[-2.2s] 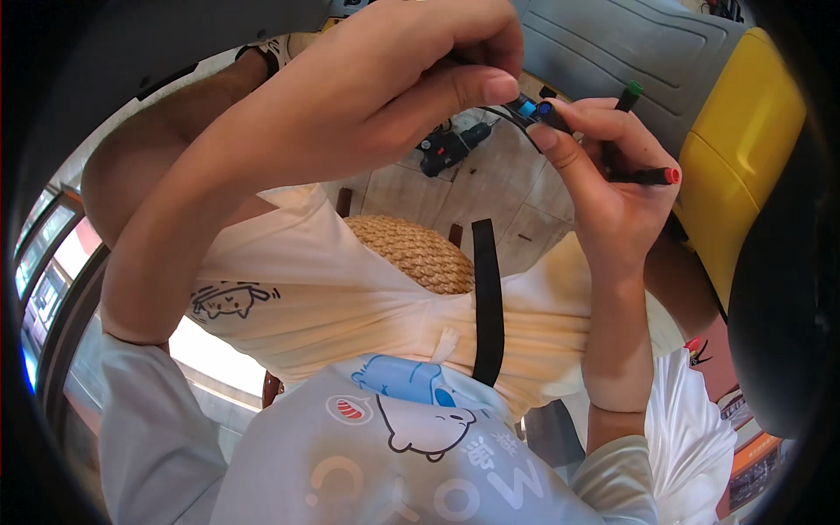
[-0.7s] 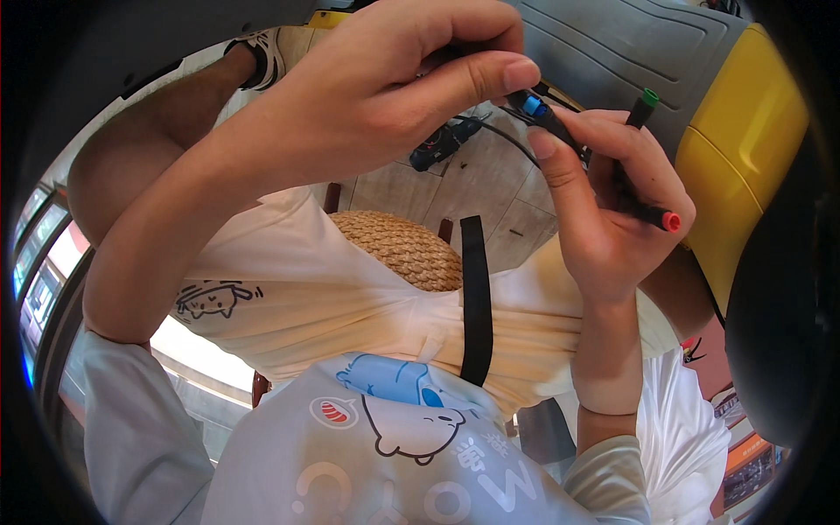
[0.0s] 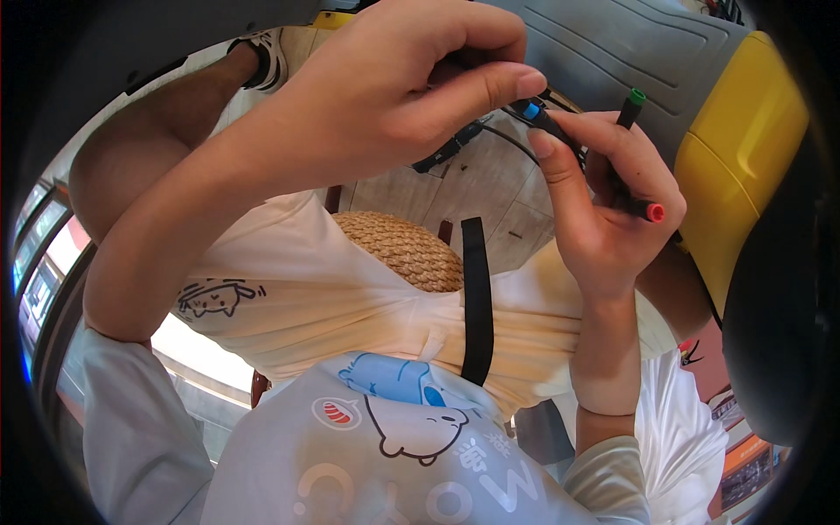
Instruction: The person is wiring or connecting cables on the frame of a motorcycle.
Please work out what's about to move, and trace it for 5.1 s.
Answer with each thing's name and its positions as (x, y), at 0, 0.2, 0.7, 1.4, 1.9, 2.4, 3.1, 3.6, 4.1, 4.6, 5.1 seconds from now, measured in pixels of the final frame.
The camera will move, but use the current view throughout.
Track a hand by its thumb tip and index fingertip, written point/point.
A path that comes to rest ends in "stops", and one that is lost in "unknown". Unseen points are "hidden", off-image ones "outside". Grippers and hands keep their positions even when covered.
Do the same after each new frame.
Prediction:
black wiring harness with colored connectors: (606, 177) (603, 175) (594, 174) (584, 163) (577, 163) (582, 166) (601, 186) (571, 158) (563, 136) (568, 150) (566, 152)
black cable with blue connector: (517, 105) (512, 106) (512, 114) (503, 114) (498, 119) (498, 118) (497, 90) (490, 94) (492, 97) (501, 100) (500, 105)
left hand: (535, 90)/(494, 86) (527, 89)/(489, 88) (518, 97)/(491, 80) (504, 102)/(480, 94) (501, 104)/(470, 99) (510, 101)/(476, 100) (483, 98)/(517, 82) (487, 108)/(495, 73) (466, 101)/(468, 78) (470, 98)/(482, 81) (473, 103)/(484, 84)
right hand: (544, 133)/(557, 115) (542, 134)/(555, 115) (539, 137)/(550, 113) (532, 139)/(538, 118) (526, 141)/(531, 123) (530, 139)/(537, 119) (552, 151)/(569, 131) (544, 142)/(549, 122) (557, 138)/(556, 116) (546, 151)/(552, 140) (543, 143)/(553, 135)

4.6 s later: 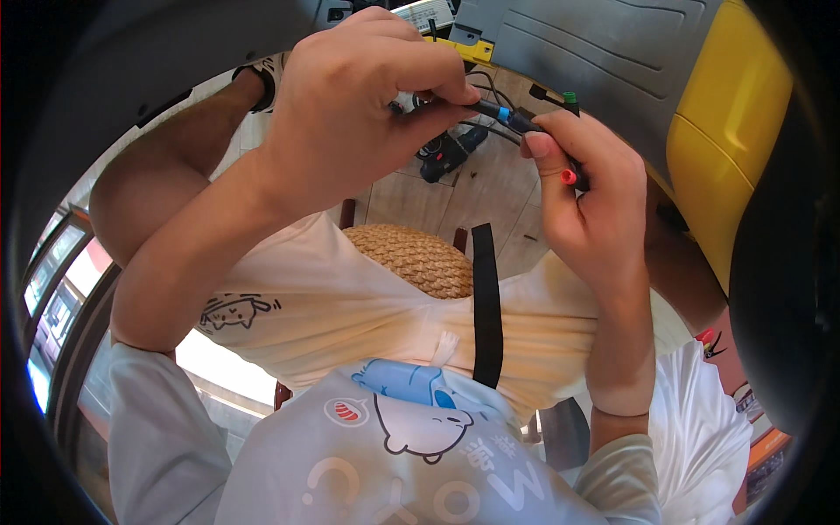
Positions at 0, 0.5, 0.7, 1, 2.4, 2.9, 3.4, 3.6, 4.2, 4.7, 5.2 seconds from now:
black wiring harness with colored connectors: (558, 147) (555, 149) (555, 148) (556, 152) (527, 151) (520, 146) (461, 148) (461, 166) (412, 211) (400, 183) (409, 146)
black cable with blue connector: (483, 106) (483, 111) (483, 114) (483, 116) (485, 123) (483, 125) (444, 101) (416, 63) (388, 92) (396, 56) (376, 65)
left hand: (455, 108)/(461, 91) (459, 112)/(464, 93) (458, 115)/(465, 97) (460, 118)/(467, 100) (470, 126)/(494, 111) (457, 127)/(477, 111) (429, 107)/(442, 86) (402, 78)/(409, 43) (362, 107)/(362, 85) outside outside
right hand: (537, 151)/(540, 139) (532, 143)/(540, 134) (533, 148)/(539, 138) (532, 149)/(539, 140) (529, 155)/(534, 148) (522, 162)/(520, 140) (473, 150)/(479, 151) (478, 137)/(472, 172) (410, 192)/(418, 219) (392, 172)/(399, 189) (395, 172)/(401, 194)

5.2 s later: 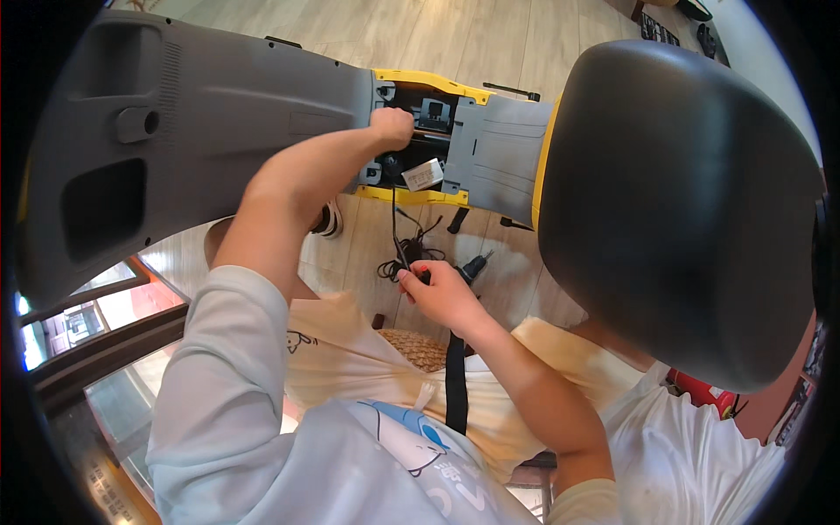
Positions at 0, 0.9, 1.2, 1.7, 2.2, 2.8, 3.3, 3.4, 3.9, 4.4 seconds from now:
black cable with red connector: hidden hidden hidden (408, 123) (410, 128) (412, 127) (412, 122) (410, 116) (376, 162) (372, 175)
left hand: (401, 133)/(397, 134) (406, 149)/(401, 152) (394, 125)/(388, 105) (398, 125)/(397, 127) (415, 127)/(411, 133) (417, 120)/(418, 130) (407, 127)/(413, 134) (405, 127)/(413, 128) (378, 169)/(384, 168) (374, 175)/(382, 176)
right hand: (403, 274)/(407, 291) (421, 263)/(426, 276) (420, 268)/(428, 277) (414, 272)/(424, 278) (406, 286)/(417, 292) (410, 296)/(418, 298) (405, 304)/(411, 304) stops

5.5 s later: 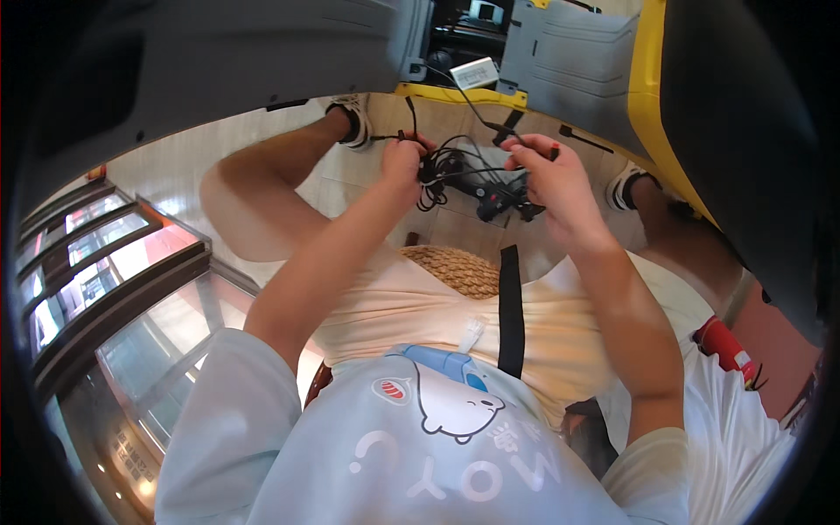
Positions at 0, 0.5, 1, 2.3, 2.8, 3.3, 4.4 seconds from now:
black wiring harness with colored connectors: (453, 171) (458, 174) (461, 182) (471, 169) (432, 143) (421, 122) (359, 226)
black cable with blue connector: (466, 100) (453, 100) (453, 105) hidden hidden hidden (380, 74)
left hand: (423, 153)/(422, 140) (426, 173)/(426, 179) (436, 174)/(447, 181) (454, 164)/(470, 151) (382, 104)/(393, 96) (383, 33)/(388, 18) (250, 141)/(322, 124)
right hand: (517, 150)/(505, 150) (505, 123)/(496, 125) (497, 125)/(490, 131) (491, 125)/(486, 136) (484, 105)/(471, 126) (456, 143)/(447, 148) (575, 82)/(504, 100)

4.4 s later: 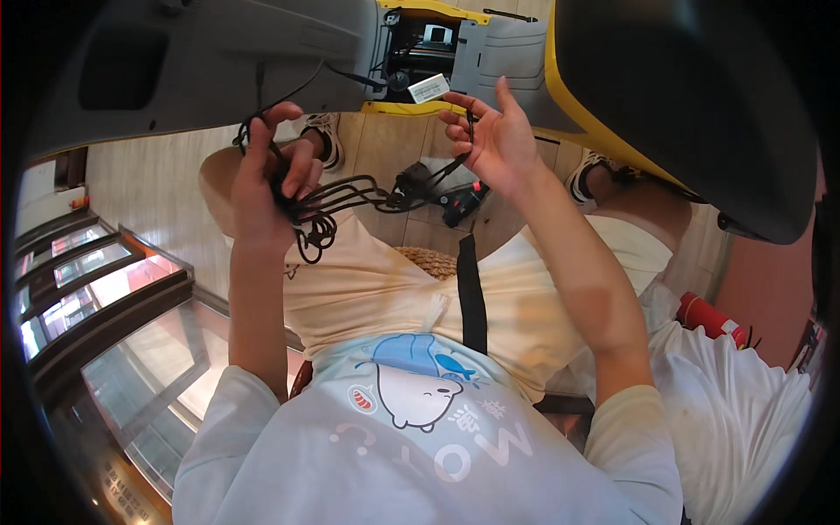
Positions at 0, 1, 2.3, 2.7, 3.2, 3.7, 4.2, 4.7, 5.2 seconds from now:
black wiring harness with colored connectors: (328, 199) (307, 176) (389, 169) (392, 170) (362, 150) (373, 152) (348, 142) (398, 167) (414, 173)
black cable with blue connector: (344, 74) (313, 79) hidden hidden (364, 87) (371, 91) (358, 66) (394, 105) (411, 108)
left hand: (249, 119)/(302, 111) (214, 129)/(239, 112) (439, 174)/(441, 150) (444, 171)/(444, 147) (379, 136)/(376, 118) (387, 139)/(386, 123) (316, 90)/(330, 78) (397, 142)/(402, 134) (430, 150)/(435, 138)
right hand: (502, 76)/(447, 100) (429, 159)/(433, 101) (449, 172)/(479, 86) (451, 174)/(474, 90) (453, 164)/(501, 67) (456, 165)/(504, 64) (448, 164)/(461, 103) (448, 161)/(447, 130) (449, 165)/(444, 141)

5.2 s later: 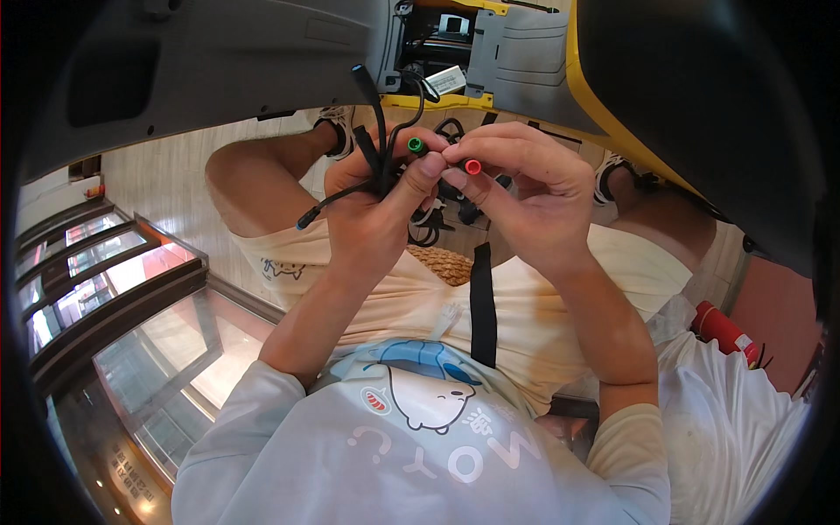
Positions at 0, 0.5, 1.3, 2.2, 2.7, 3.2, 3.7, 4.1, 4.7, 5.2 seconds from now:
black wiring harness with colored connectors: (417, 181) (420, 175) (488, 129) (459, 126) (460, 120) (451, 114) stops
black cable with blue connector: (419, 105) (433, 100) (430, 88) (430, 88) (430, 88) hidden hidden hidden hidden hidden
black cable with red connector: hidden hidden (403, 28) (389, 66) (418, 94) (435, 92) (436, 94) (438, 96) (441, 100) (442, 103)
left hand: (436, 156)/(441, 142) (426, 167)/(427, 159) (414, 5)/outside (384, 69)/(389, 65) (422, 101)/(430, 92) (434, 97)/(436, 88) (435, 99)/(435, 89) (440, 100)/(440, 90) stops
right hand: (457, 172)/(451, 147) (457, 159)/(455, 153) (461, 180)/(456, 171) (462, 136)/(457, 127) (462, 112)/(451, 107) (456, 108)/(448, 103) (456, 111)/(447, 107) (459, 112)/(450, 108) (460, 112)/(454, 107) (462, 115)/(458, 108)

